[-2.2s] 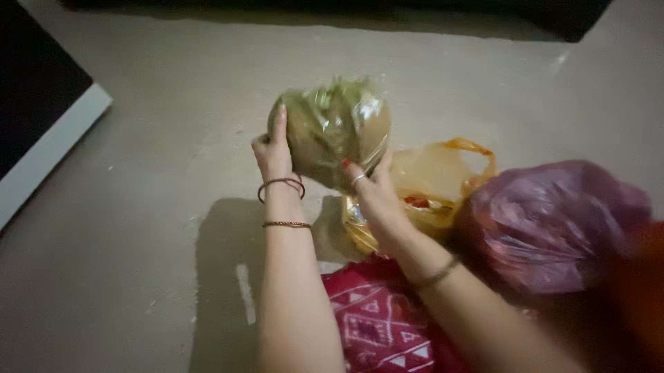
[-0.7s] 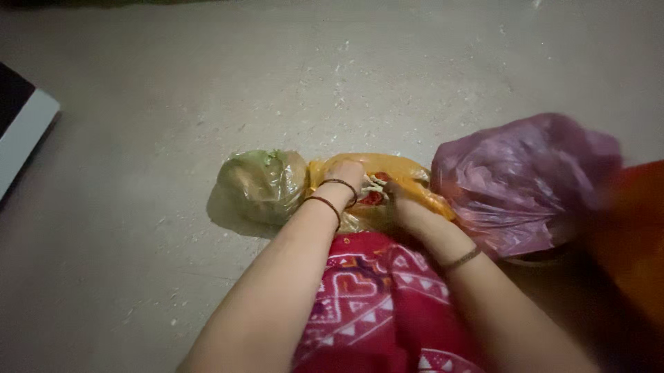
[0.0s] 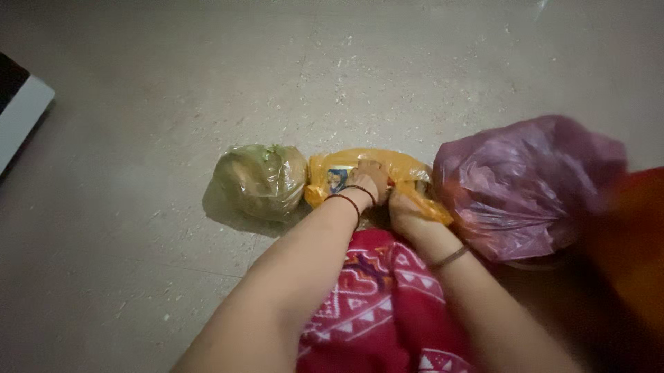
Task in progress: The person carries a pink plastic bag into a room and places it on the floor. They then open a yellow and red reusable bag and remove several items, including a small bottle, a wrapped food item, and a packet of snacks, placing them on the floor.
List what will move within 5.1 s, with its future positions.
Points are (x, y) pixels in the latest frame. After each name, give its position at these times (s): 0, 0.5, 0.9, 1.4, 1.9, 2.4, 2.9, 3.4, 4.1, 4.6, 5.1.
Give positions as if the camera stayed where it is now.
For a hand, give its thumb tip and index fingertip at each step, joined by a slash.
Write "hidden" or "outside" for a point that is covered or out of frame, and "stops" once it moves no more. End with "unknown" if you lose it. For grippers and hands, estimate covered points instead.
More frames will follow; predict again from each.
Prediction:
yellow plastic bag: (378, 180) (370, 180) (375, 186) (347, 197) (347, 197) (347, 197) (347, 197) (373, 197) (381, 185) (381, 193) (367, 198)
small red-capped bottle: hidden hidden (372, 186) (340, 180) (270, 48) (281, 94) (308, 118) (318, 122) stops
yellow-capped jar: hidden hidden hidden (371, 202) (339, 92) (323, 121) (318, 146) stops
bunch of white cotton wicks: (367, 199) (367, 199) (367, 199) (367, 199) (367, 199) (367, 199) (367, 199) (367, 199) (379, 201) (386, 202) (376, 171)
left hand: (385, 192)/(378, 177) (383, 198)/(380, 185) (370, 189)/(373, 174) (340, 189)/(335, 158) (277, 57)/(236, 29) (288, 97)/(260, 80) (312, 125)/(299, 106) (353, 159)/(363, 156) (392, 187)/(397, 180) (380, 199)/(382, 189) (377, 166)/(388, 152)
right hand: (395, 199)/(394, 185) (372, 212)/(385, 190) (380, 207)/(388, 194) (359, 216)/(375, 188) (324, 106)/(338, 73) (309, 137)/(312, 114) (343, 123)/(335, 111) (379, 202)/(368, 193) (413, 188)/(409, 176) (395, 219)/(393, 203) (398, 180)/(394, 163)

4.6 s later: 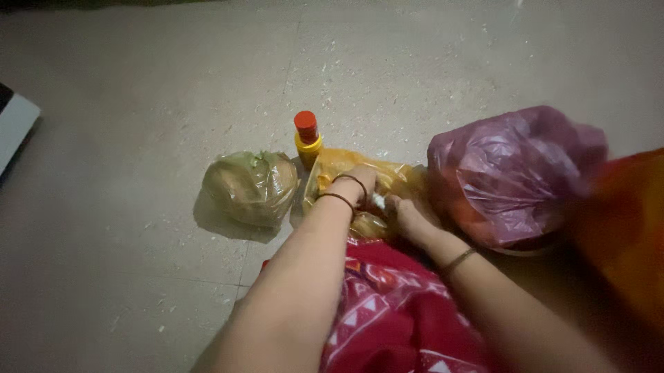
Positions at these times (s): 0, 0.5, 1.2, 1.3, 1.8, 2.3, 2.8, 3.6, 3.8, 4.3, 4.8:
yellow plastic bag: (371, 192) (358, 198) (358, 198) (358, 198) (358, 198) (358, 198) (358, 198) (364, 191) stops
bunch of white cotton wicks: (378, 201) (365, 170) (291, 149) (278, 144) (263, 180) (258, 181) (259, 178) (254, 181) stops
left hand: (371, 198)/(373, 189) (365, 165)/(375, 151) (271, 150)/(276, 147) (268, 159)/(274, 153) (246, 172)/(237, 165) (238, 156)/(246, 157) (244, 166)/(242, 165) (343, 202)/(346, 190) (349, 198)/(348, 188) (359, 200)/(359, 195) (360, 213)/(358, 198)
right hand: (387, 217)/(384, 202) (386, 179)/(382, 161) (299, 150)/(293, 143) (283, 142)/(278, 140) (301, 221)/(299, 217) (266, 183)/(264, 173) (282, 172)/(280, 160) (382, 216)/(383, 199) (377, 226)/(378, 198) (377, 217)/(387, 192) (374, 218)/(386, 194)

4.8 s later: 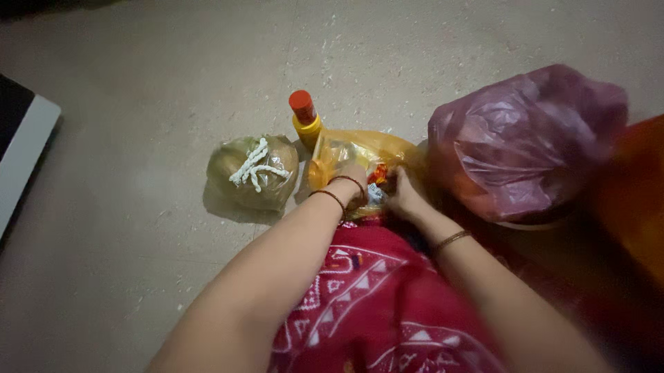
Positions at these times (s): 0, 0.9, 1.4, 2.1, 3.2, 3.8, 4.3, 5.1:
yellow plastic bag: (367, 170) (368, 169) (368, 170) (365, 175) (363, 171) (373, 169) (375, 175) (379, 177)
small folded paper packet: (375, 194) (370, 189) (360, 177) (358, 173) (235, 158) stops
red-yellow thread bundle with flat packet: (378, 174) (378, 174) (378, 174) (378, 174) (378, 174) (377, 164) (358, 140) (353, 134)
left hand: (362, 192)/(361, 178) (363, 193)/(363, 181) (362, 179)/(361, 175) (374, 168)/(372, 169) (310, 136)/(303, 127) (363, 175)/(364, 152) (344, 136)/(338, 125) (334, 128)/(337, 119)
right hand: (377, 197)/(389, 173) (372, 194)/(379, 171) (388, 183)/(386, 170) (365, 181)/(382, 155) (389, 178)/(389, 161) (374, 191)/(384, 162) (381, 176)/(379, 168) (390, 162)/(394, 154)

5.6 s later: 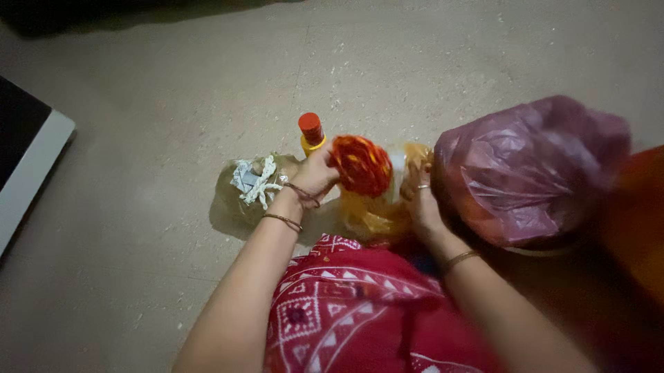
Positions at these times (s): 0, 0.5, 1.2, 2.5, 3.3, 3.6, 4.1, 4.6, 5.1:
yellow plastic bag: (386, 203) (386, 190) (382, 191) (382, 191) (382, 191) (382, 191) (371, 199) (387, 202) (384, 204)
red-yellow thread bundle with flat packet: (362, 166) (311, 132) (383, 253) (537, 202) (554, 185) (560, 182) (415, 202) (470, 180) (456, 179)
filled pink plastic bag: (530, 171) (530, 171) (530, 171) (530, 171) (562, 111) stops
shallow metal bowl: (539, 251) (539, 251) hidden hidden (615, 191) (576, 180) stops
left hand: (345, 174)/(356, 143) (305, 144)/(290, 121) (344, 270)/(357, 243) (450, 182)/(462, 187) (496, 145)/(556, 151) (483, 169)/(480, 160) (369, 215)/(367, 208) (380, 220)/(376, 211) (385, 166)/(373, 152)
right hand: (430, 173)/(407, 172) (388, 202)/(394, 184) (458, 235)/(447, 225) (557, 209)/(545, 192) (565, 193)/(571, 173) (570, 187)/(569, 169) (431, 202)/(419, 196) (489, 180)/(466, 170) (469, 180)/(457, 166)

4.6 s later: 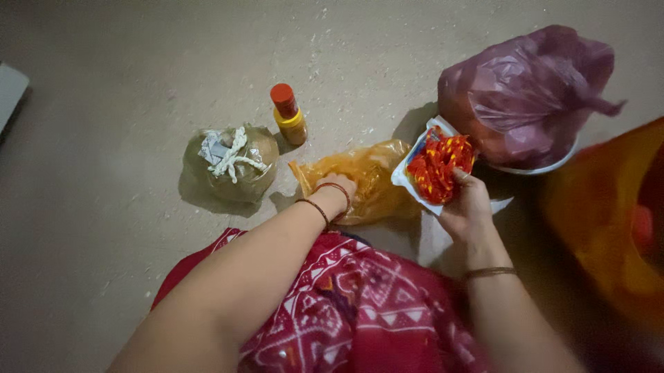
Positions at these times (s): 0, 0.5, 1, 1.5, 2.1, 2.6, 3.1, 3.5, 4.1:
yellow plastic bag: (358, 182) (352, 185) (358, 181) (348, 169) (357, 153) (373, 176) (360, 174) (384, 181) (385, 184)
red-yellow thread bundle with flat packet: (438, 166) (425, 165) (422, 174) (458, 167) (458, 163) (442, 162) (411, 167) (377, 142) (378, 182)
small folded paper packet: hidden (355, 145) (416, 166) (455, 156) (457, 153) (441, 153) (409, 159) (375, 139) (369, 192)
left hand: (350, 200)/(347, 191) (355, 148)/(343, 131) (353, 161)/(354, 156) (331, 179)/(331, 173) (361, 160)/(362, 156) (398, 144)/(404, 149) (407, 164)/(415, 154) (379, 151)/(364, 128) (362, 202)/(370, 183)
right hand: (455, 167)/(435, 156) (436, 166)/(426, 151) (424, 166)/(425, 155) (466, 157)/(458, 148) (469, 155)/(459, 143) (454, 156)/(446, 138) (440, 152)/(418, 150) (410, 192)/(416, 170) (440, 182)/(437, 154)

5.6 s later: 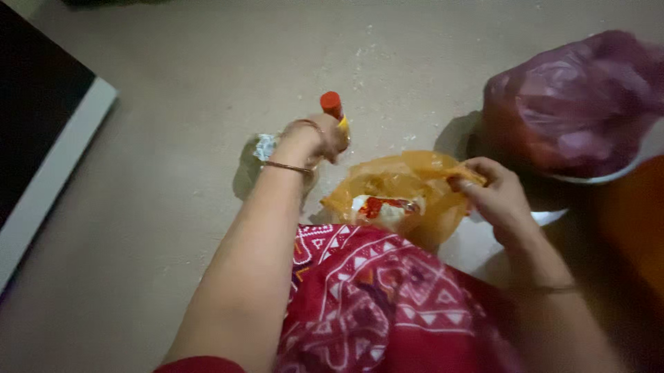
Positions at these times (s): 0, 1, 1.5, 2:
yellow plastic bag: (399, 195) (401, 194) (400, 193) (421, 187)
bunch of white cotton wicks: hidden (300, 151) (297, 127) (415, 192)
left hand: (335, 164)/(328, 151) (293, 170)/(294, 140) (296, 142)/(295, 132) (408, 193)/(402, 187)
right hand: (456, 179)/(458, 172) (462, 177)/(441, 148) (466, 177)/(449, 141) (463, 176)/(453, 136)

